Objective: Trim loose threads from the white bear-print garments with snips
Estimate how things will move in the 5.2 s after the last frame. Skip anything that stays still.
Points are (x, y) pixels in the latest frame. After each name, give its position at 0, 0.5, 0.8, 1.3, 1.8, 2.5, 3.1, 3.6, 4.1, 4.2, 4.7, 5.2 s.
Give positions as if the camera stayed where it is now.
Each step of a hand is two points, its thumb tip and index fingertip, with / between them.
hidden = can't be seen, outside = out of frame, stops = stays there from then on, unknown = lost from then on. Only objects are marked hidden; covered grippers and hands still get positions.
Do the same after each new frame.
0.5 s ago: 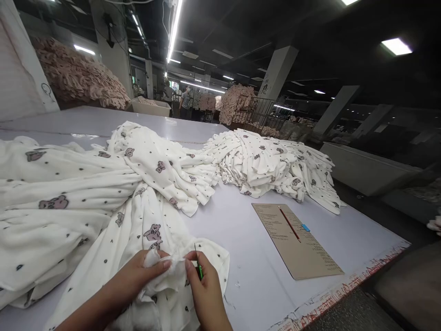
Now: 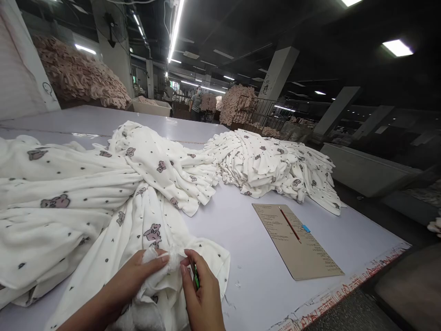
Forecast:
green-handled thread snips: (195, 275) (190, 279) (198, 279) (196, 287) (192, 282) (192, 284) (191, 288) (201, 283) (225, 275) (222, 279) (203, 292) (216, 271)
white bear-print garment: (136, 253) (134, 252) (134, 253) (135, 251) (133, 250) (135, 250) (135, 252) (109, 243) (87, 234) stops
white bear-print garment: hidden hidden hidden hidden hidden hidden hidden hidden (142, 261) (137, 268) (162, 274) (162, 276)
left hand: (173, 252)/(176, 259) (178, 261)/(178, 276) (181, 271)/(179, 279) (182, 269)/(180, 279) (169, 283)/(179, 276) (168, 284)/(180, 279) (156, 287)/(178, 276) unknown
right hand: (184, 267)/(182, 254) (181, 274)/(180, 281) (181, 275)/(184, 272) (190, 281)/(184, 289) (193, 283)/(183, 306) (191, 284)/(185, 307) (190, 287)/(186, 313) (201, 284)/(196, 304) (224, 275)/(218, 291) (222, 281)/(215, 295) (186, 284)/(190, 276) (204, 268)/(194, 273)

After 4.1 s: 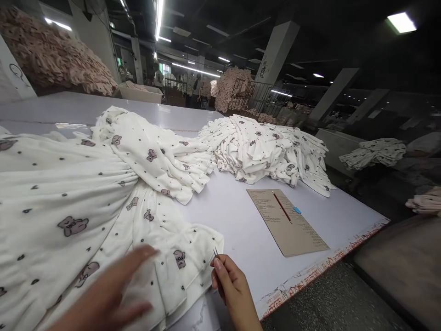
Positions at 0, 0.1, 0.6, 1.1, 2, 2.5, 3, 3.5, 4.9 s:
green-handled thread snips: (217, 257) (215, 260) (195, 273) (207, 254) (208, 260) (196, 277) (208, 260) (217, 255) (211, 285)
white bear-print garment: (134, 248) (130, 255) (152, 260) (150, 263) (143, 255) (143, 255) (133, 263) hidden (93, 273)
white bear-print garment: (186, 255) (186, 255) (186, 255) (186, 255) (186, 255) (186, 255) (186, 255) (184, 252) (156, 240)
left hand: (142, 296)/(151, 259) (160, 298)/(168, 283) (176, 253)/(182, 253) unknown
right hand: (216, 257)/(211, 271) (214, 262)/(208, 274) (178, 267)/(183, 259) (195, 252)/(186, 257) (197, 251)/(195, 262) (184, 273)/(185, 282) (209, 257)/(206, 278) (213, 256)/(209, 254) (204, 275)/(200, 281)

